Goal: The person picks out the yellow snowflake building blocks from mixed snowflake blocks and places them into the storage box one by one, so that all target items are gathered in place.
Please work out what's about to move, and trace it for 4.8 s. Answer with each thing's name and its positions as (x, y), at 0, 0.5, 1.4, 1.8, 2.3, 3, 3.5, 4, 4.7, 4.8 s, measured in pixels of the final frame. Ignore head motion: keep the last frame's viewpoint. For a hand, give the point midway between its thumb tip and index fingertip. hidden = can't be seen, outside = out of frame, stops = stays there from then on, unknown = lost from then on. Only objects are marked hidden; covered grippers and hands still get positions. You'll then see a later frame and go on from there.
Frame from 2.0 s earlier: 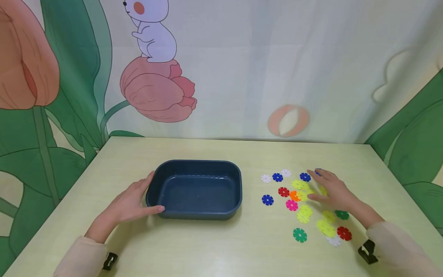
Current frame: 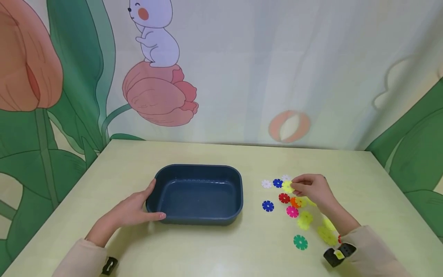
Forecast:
yellow snowflake block: (288, 187) (268, 184) (229, 185) (214, 187) (200, 190) (192, 204) stops
right hand: (286, 179) (268, 177) (232, 177) (217, 180) (204, 183) (197, 195) (199, 194) (207, 193) (224, 192) (227, 192)

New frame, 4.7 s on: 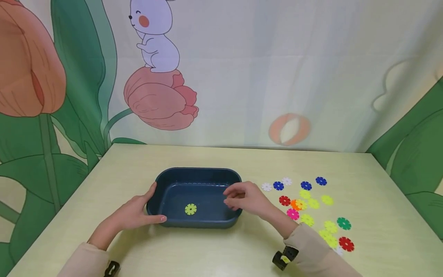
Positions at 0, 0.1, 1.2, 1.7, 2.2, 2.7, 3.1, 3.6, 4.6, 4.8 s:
yellow snowflake block: (300, 205) (300, 205) (300, 205) (300, 205) (300, 205) (301, 201) (304, 194) (294, 192) (258, 181) (251, 180)
right hand: (224, 195) (227, 195) (275, 198) (292, 198) (294, 200) (295, 197) (298, 195) (289, 193) (256, 182) (250, 181)

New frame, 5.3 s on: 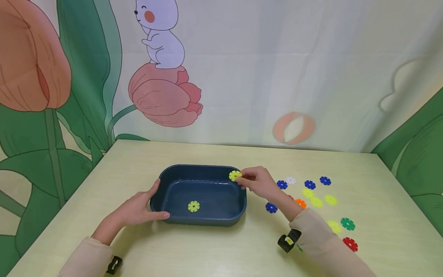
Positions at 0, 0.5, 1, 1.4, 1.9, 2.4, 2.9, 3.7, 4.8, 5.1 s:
yellow snowflake block: (235, 176) (213, 179) (203, 192) (205, 198) stops
right hand: (235, 177) (215, 180) (206, 190) (209, 191) (212, 185) (221, 183) (241, 187) (278, 200) (301, 213) (302, 212)

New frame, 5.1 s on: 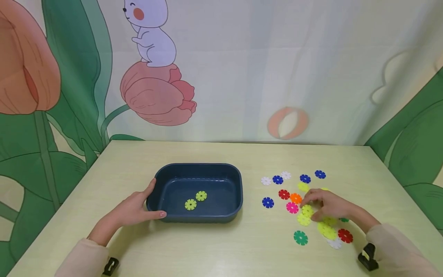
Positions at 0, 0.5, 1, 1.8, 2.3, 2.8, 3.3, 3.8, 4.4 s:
yellow snowflake block: (307, 211) (306, 202) (296, 194) (265, 180) (243, 176) (223, 172) (210, 175) (209, 184) (209, 188)
right hand: (298, 207) (297, 194) (290, 185) (262, 175) (242, 172) (224, 168) (211, 171) (210, 179) (210, 179)

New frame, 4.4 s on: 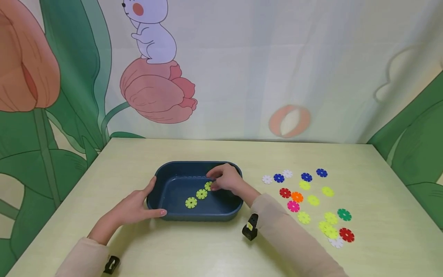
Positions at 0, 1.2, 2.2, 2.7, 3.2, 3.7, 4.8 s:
yellow snowflake block: (304, 218) (304, 218) (304, 218) (304, 218) (304, 217) (304, 217) (266, 193)
right hand: (210, 178) (235, 184) (283, 199) (293, 208) (295, 211) (295, 208) (262, 186)

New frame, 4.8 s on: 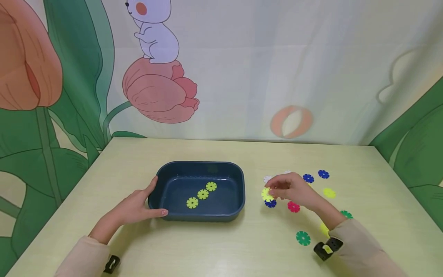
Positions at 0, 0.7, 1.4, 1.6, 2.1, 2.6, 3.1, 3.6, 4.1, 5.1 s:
yellow snowflake block: (268, 194) (236, 187) (210, 191) (205, 197) (203, 207) stops
right hand: (263, 187) (235, 179) (211, 183) (207, 188) (206, 197) (209, 188) (222, 183) (243, 187) (268, 195) (313, 219)

